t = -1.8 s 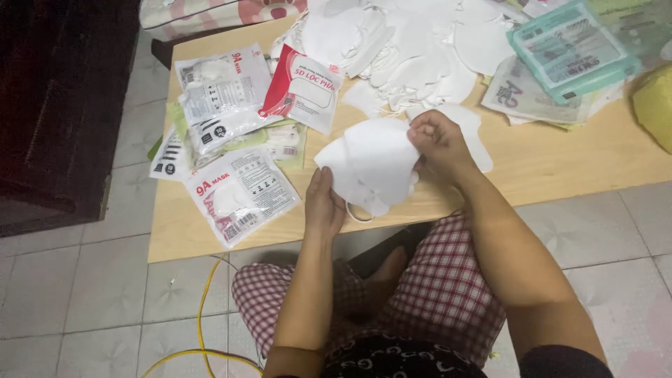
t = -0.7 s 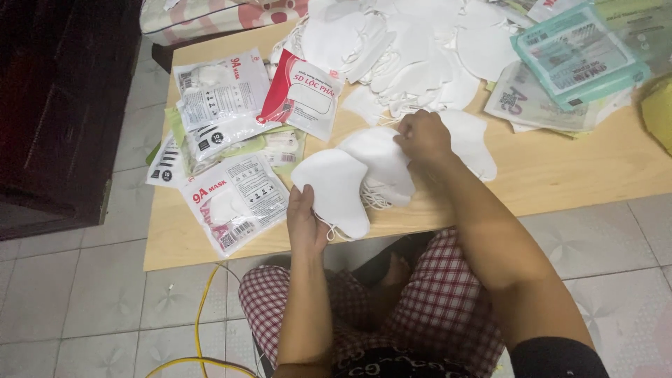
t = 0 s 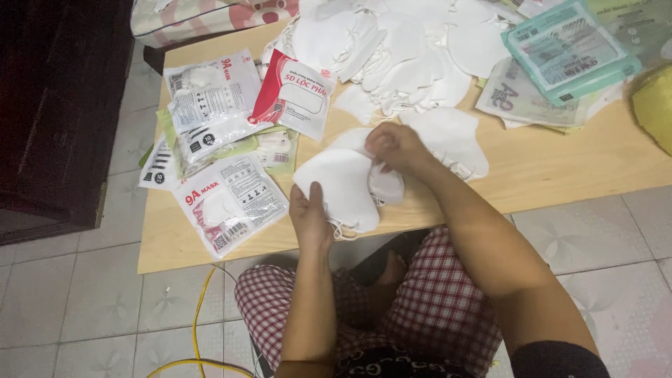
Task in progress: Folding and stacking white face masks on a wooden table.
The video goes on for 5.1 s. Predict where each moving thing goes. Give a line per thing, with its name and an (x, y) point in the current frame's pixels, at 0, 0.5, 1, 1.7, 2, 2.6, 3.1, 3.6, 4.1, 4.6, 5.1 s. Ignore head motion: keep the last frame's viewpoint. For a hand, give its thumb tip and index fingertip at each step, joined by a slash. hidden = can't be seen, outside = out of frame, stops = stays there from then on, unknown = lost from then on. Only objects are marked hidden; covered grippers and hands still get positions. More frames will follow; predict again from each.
stack of white face masks: (337, 187) (330, 189) (326, 189) (323, 188) (323, 183) (332, 177) (330, 181) (327, 184) (320, 184) (331, 185) (326, 186)
left hand: (314, 182)/(312, 175) (306, 187)/(292, 176) (304, 185)/(299, 176) (302, 185)/(297, 176) (301, 180)/(297, 171) (312, 171)/(305, 164) (311, 176)/(302, 169) (306, 186)/(293, 170) (298, 187)/(295, 175) (311, 180)/(302, 173) (304, 185)/(298, 173)
right hand: (368, 148)/(367, 140) (383, 148)/(392, 131) (400, 132)/(402, 122) (388, 141)/(395, 129) (392, 131)/(392, 126) (382, 155)/(389, 135) (387, 156)/(393, 140) (389, 152)/(393, 138) (392, 131)/(393, 124) (356, 159)/(357, 143) (382, 152)/(386, 136)

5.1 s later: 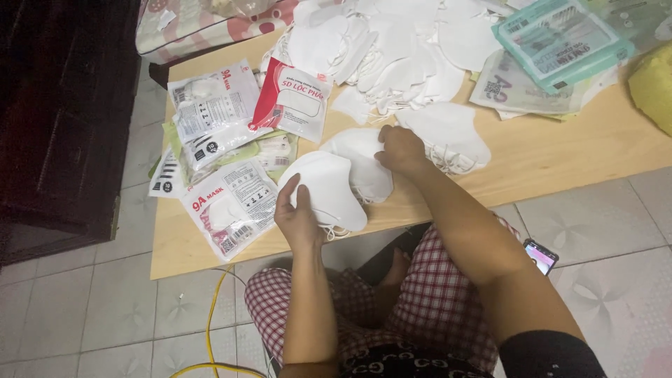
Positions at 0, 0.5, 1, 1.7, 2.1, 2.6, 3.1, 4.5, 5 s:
stack of white face masks: (324, 189) (323, 190) (324, 162) (339, 128) (321, 118) (318, 125) (317, 132) (313, 135) (301, 136)
left hand: (302, 189)/(296, 178) (301, 191)/(295, 181) (300, 147)/(294, 148) (322, 128)/(315, 109) (304, 122)/(300, 109) (294, 109)/(295, 111) (295, 126)/(292, 125) (293, 126)/(286, 122) (275, 132)/(255, 110)
right hand: (379, 153)/(382, 138) (377, 136)/(380, 125) (339, 138)/(337, 124) (375, 155)/(381, 124) (382, 151)/(383, 137) (381, 100)/(384, 92) (370, 131)/(378, 112) (362, 118)/(369, 112) (377, 119)/(381, 110)

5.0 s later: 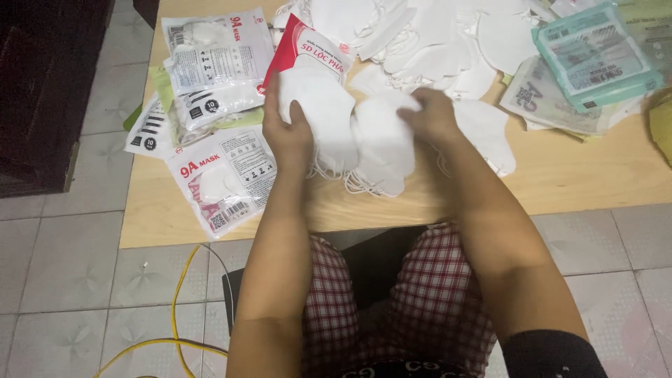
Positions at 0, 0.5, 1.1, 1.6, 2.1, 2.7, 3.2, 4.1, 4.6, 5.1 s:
stack of white face masks: (321, 116) (350, 121) (325, 114) (325, 113) (325, 113) (326, 121) (339, 127) (367, 121) (375, 121) (343, 116)
left hand: (291, 105)/(273, 75) (331, 96)/(318, 89) (299, 102)/(288, 84) (299, 102)/(288, 83) (298, 102)/(287, 85) (303, 102)/(295, 87) (316, 101)/(301, 91) (372, 154)/(353, 113) (375, 150)/(357, 118) (336, 91)/(327, 104)
right hand: (400, 109)/(405, 100) (381, 95)/(385, 92) (387, 140)/(396, 118) (398, 135)/(400, 124) (433, 68)/(436, 71) (411, 66)/(415, 66) (373, 98)/(370, 87) (376, 146)/(375, 124) (357, 149)/(361, 124) (390, 109)/(377, 92)

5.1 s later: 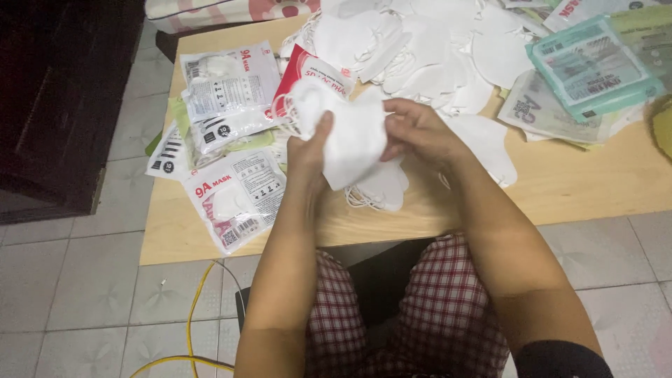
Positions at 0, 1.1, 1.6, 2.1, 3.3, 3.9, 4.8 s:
stack of white face masks: (341, 133) (331, 127) stops
left hand: (333, 111)/(327, 123) (313, 102)/(337, 111) (310, 105)/(335, 106) (314, 103)/(337, 108) (313, 105)/(334, 113) stops
right hand: (384, 124)/(373, 109) (373, 126)/(363, 123) (364, 133)/(369, 93) (368, 127)/(359, 119) (375, 123)/(361, 117) (369, 128)/(360, 112) (369, 128)/(363, 112)

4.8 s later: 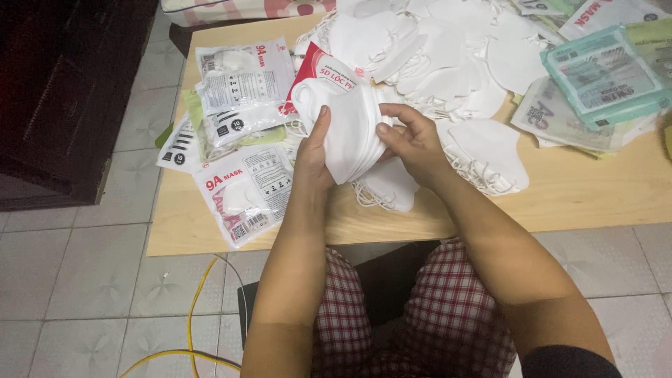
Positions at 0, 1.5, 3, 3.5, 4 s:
stack of white face masks: (342, 125) (346, 128) (325, 121) (322, 121) (303, 111)
teal plastic mask pouch: (607, 75) (607, 75) (610, 72) (600, 73) (412, 118)
left hand: (331, 104)/(347, 114) (335, 104)/(339, 123) (328, 109)/(307, 119) (326, 110)/(306, 118) (303, 107)/(291, 114)
right hand: (382, 128)/(376, 112) (388, 118)/(380, 99) (566, 126)/(583, 107) (560, 118)/(573, 94) (429, 151)/(434, 154)

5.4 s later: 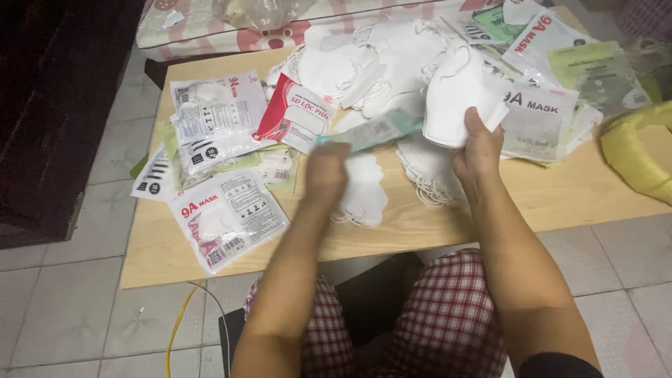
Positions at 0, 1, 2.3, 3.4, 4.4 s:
stack of white face masks: (460, 97) (388, 155) (348, 154) hidden hidden
teal plastic mask pouch: (370, 132) (318, 168) (352, 151) (250, 78) (241, 68)
left hand: (338, 157)/(350, 150) (348, 197)/(346, 195) (382, 184)/(383, 180) (284, 139)/(280, 143) (319, 159)/(303, 156)
right hand: (471, 104)/(485, 101) (395, 156)/(401, 144) (369, 163)/(378, 164) (381, 169)/(380, 160) (382, 154)/(383, 148)

